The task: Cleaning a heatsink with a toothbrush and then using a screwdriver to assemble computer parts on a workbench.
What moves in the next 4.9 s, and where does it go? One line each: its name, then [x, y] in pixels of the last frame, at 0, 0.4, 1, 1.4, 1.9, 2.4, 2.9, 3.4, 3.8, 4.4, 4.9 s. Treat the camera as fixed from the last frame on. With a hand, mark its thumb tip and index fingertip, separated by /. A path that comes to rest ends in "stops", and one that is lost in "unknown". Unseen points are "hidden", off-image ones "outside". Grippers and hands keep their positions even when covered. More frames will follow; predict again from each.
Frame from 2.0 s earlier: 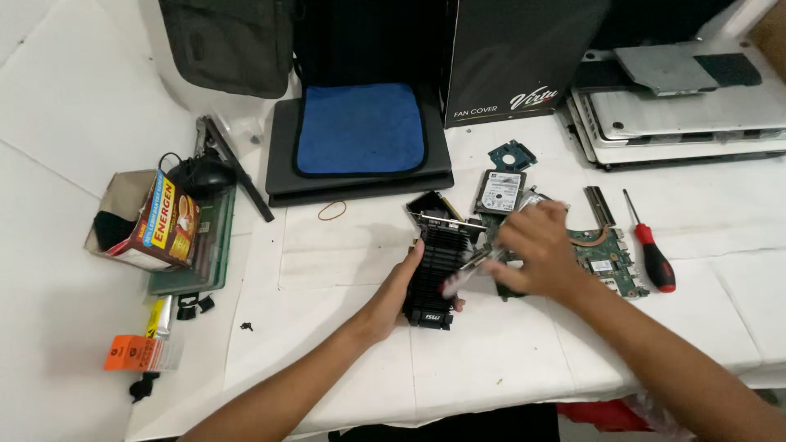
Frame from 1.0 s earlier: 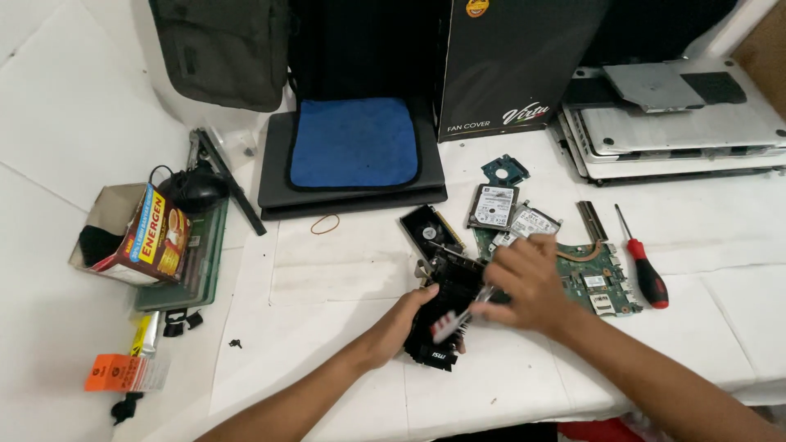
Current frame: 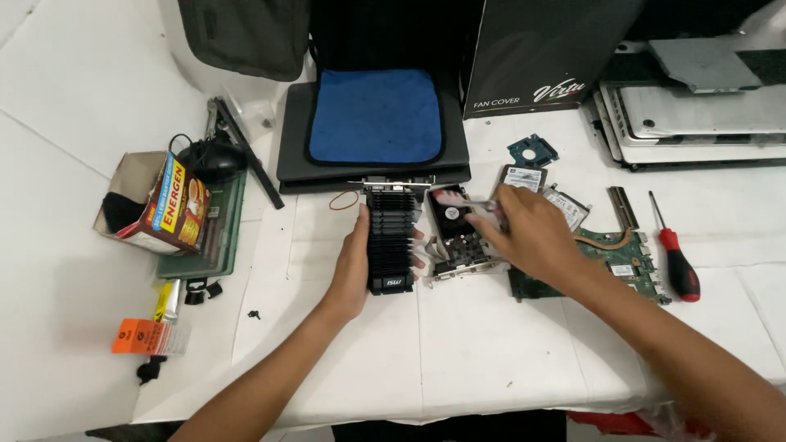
graphics card with black finned heatsink: [391, 237] [371, 228] [379, 229] [413, 250] [420, 253] [444, 260] [445, 263] [441, 274] [438, 275] stops
red and white toothbrush: [481, 206] [432, 187] [458, 130] [392, 62] [399, 74] [485, 246] [472, 277] [487, 242] [505, 234] [499, 248] [497, 243]
small graphics card with fan: [459, 233] [444, 235] [462, 208] [420, 112] [416, 116] [429, 120] stops
left hand: [363, 203]/[414, 224] [335, 211]/[384, 214] [346, 209]/[391, 216] [389, 218]/[431, 240] [401, 220]/[439, 239] [436, 238]/[469, 259] [442, 235]/[461, 258] [435, 252]/[465, 272] [427, 237]/[465, 272] [416, 228]/[469, 275] [411, 222]/[464, 271]
right hand: [474, 222]/[499, 210] [425, 228]/[459, 196] [442, 201]/[477, 171] [404, 111]/[417, 67] [410, 81]/[428, 92] [492, 252]/[514, 235] [477, 278]/[494, 255] [491, 242]/[512, 232] [511, 228]/[530, 223] [502, 239]/[522, 233] [502, 248]/[517, 236]

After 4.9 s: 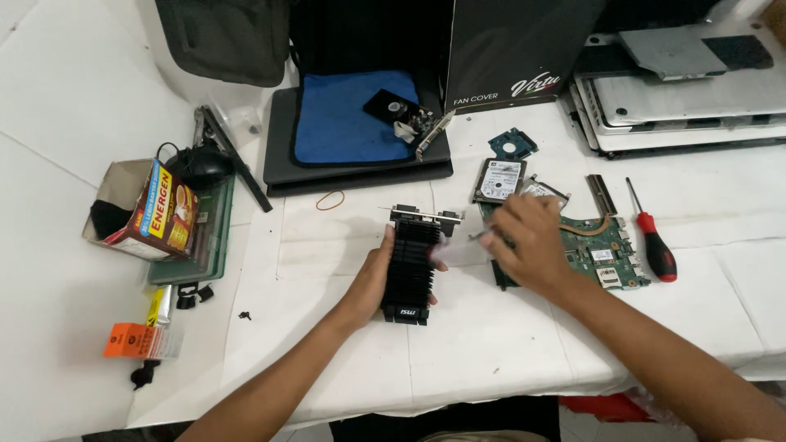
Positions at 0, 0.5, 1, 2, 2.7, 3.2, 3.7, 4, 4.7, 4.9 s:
graphics card with black finned heatsink: [413, 265] [415, 267] [416, 270] [420, 271] stops
red and white toothbrush: [476, 237] [459, 278] [477, 228] [463, 264] [484, 233] [475, 237] [451, 288] [457, 272] [479, 234] [449, 286]
left hand: [387, 218]/[441, 263] [394, 224]/[436, 263] [398, 226]/[445, 269] [408, 233]/[450, 283] [416, 238]/[454, 282] [438, 229]/[433, 239] [413, 245]/[415, 248] [410, 244]/[424, 245] [391, 243]/[417, 248] [409, 236]/[445, 253]
right hand: [480, 240]/[496, 229] [457, 280]/[479, 259] [476, 225]/[496, 221] [462, 265]/[486, 249] [481, 227]/[503, 225] [470, 244]/[498, 232] [442, 296]/[473, 269] [456, 275]/[481, 251] [477, 231]/[502, 227] [447, 287]/[471, 263]

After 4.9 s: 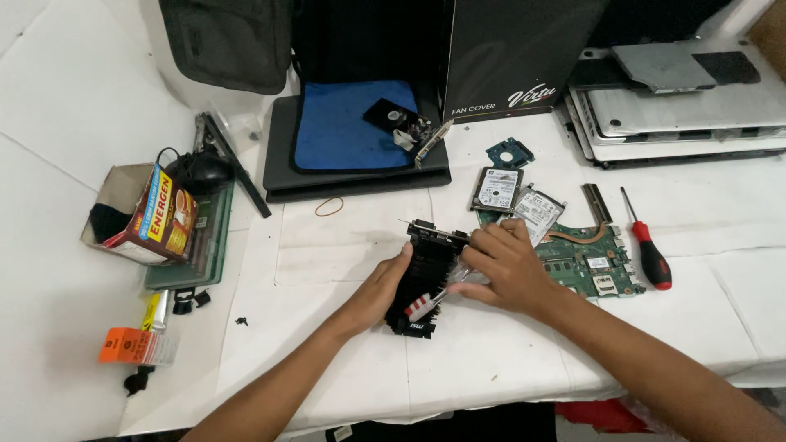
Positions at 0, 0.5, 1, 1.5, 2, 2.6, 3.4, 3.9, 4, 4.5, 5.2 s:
red and white toothbrush: [447, 290] [471, 255] [481, 238] [465, 260] [444, 292] [480, 237] [478, 227] [458, 266] [444, 289] [470, 238] [452, 270]
left hand: [408, 240]/[444, 257] [399, 230]/[443, 272] [400, 228]/[443, 271] [407, 239]/[437, 265] [415, 238]/[431, 255] [402, 240]/[446, 272] [417, 247]/[421, 252] [428, 237]/[432, 240] [432, 242]/[430, 243] stops
right hand: [445, 291]/[469, 267] [471, 247]/[491, 238] [481, 231]/[503, 227] [468, 260]/[488, 243] [440, 294]/[469, 268] [475, 235]/[499, 228] [477, 221]/[500, 222] [456, 269]/[471, 249] [444, 292]/[461, 268] [471, 237]/[490, 232] [456, 269]/[475, 253]

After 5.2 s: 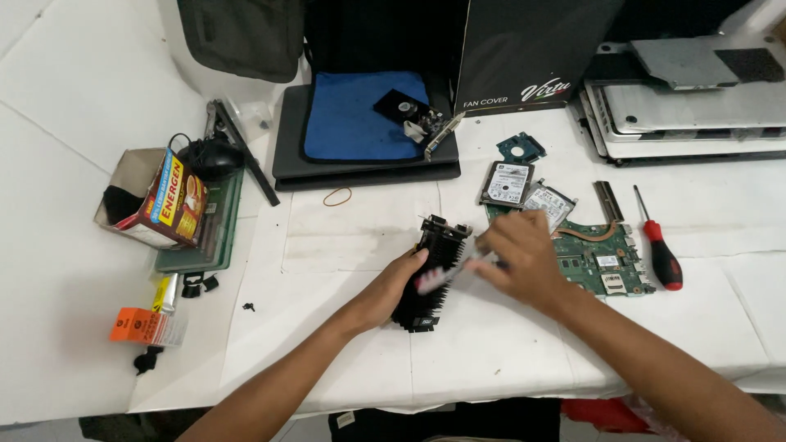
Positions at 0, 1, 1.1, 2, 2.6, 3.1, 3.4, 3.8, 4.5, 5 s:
red and white toothbrush: [461, 266] [488, 237] [458, 283] [455, 296] [490, 236] [489, 245] [492, 239] [491, 240] [468, 267] [490, 233]
left hand: [437, 239]/[440, 236] [428, 236]/[447, 247] [427, 240]/[450, 241] [445, 235]/[443, 237] [446, 231]/[429, 242] [433, 241]/[439, 251] [430, 235]/[446, 246] [422, 242]/[460, 263] [436, 242]/[420, 252] [447, 231]/[440, 238]
right hand: [465, 266]/[484, 250] [488, 239]/[509, 228] [458, 289]/[480, 261] [449, 311]/[475, 271] [483, 237]/[512, 225] [484, 249]/[510, 231] [484, 252]/[510, 231] [488, 244]/[514, 227] [462, 273]/[488, 248] [486, 235]/[514, 224]

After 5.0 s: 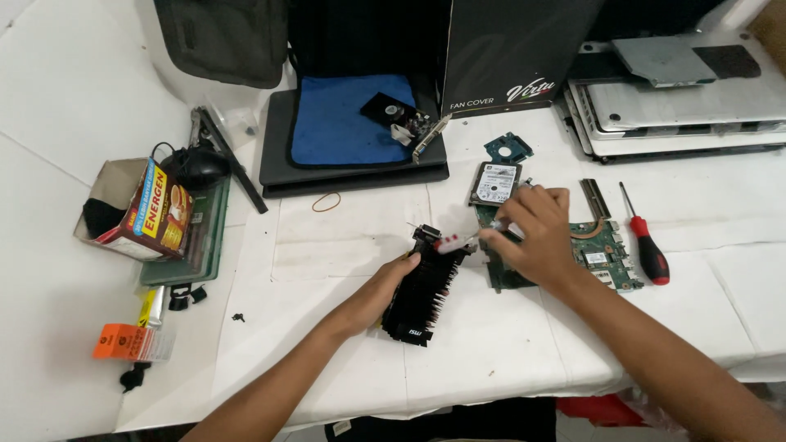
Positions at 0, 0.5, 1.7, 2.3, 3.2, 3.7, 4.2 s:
graphics card with black finned heatsink: [422, 286] [424, 286] [426, 284] [413, 268] [409, 266] [405, 254] [400, 258]
red and white toothbrush: [481, 233] [478, 243] [482, 234] [483, 222] [441, 290] stops
left hand: [438, 235]/[432, 241] [445, 238]/[434, 242] [439, 243]/[420, 246] [413, 240]/[433, 254] [393, 226]/[434, 241] [394, 225]/[427, 239] [398, 228]/[409, 242]
right hand: [478, 236]/[505, 223] [471, 245]/[498, 229] [474, 234]/[501, 224] [487, 228]/[489, 222] [447, 291]/[450, 275] [451, 283]/[450, 273] [449, 283]/[451, 272]

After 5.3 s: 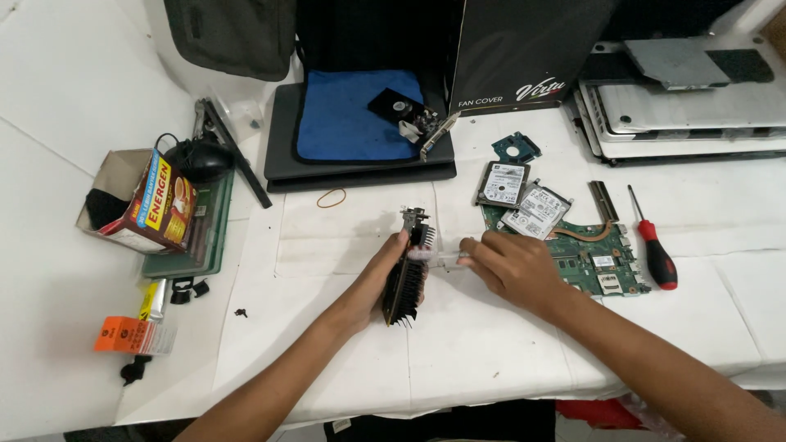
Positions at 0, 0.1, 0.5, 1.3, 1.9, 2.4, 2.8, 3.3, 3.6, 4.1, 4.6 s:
red and white toothbrush: [454, 255] [447, 269] [438, 302] [461, 258] [437, 303] [444, 299] [441, 303] [451, 277] [437, 314] [438, 305] [460, 259]
left hand: [410, 229]/[417, 252] [404, 226]/[415, 255] [411, 229]/[423, 258] [417, 235]/[430, 247] [419, 230]/[422, 237] [423, 237]/[428, 241] [420, 224]/[420, 231] [418, 236]/[430, 251] [416, 233]/[426, 242] [419, 239]/[433, 247] [416, 241]/[431, 251]
right hand: [466, 259]/[465, 247] [456, 271]/[455, 261] [447, 304]/[445, 285] [466, 260]/[468, 245] [440, 303]/[443, 287] [447, 300]/[450, 281] [446, 302]/[447, 284] [457, 277]/[460, 259] [440, 313]/[440, 295] [442, 303]/[442, 285] [466, 261]/[469, 241]

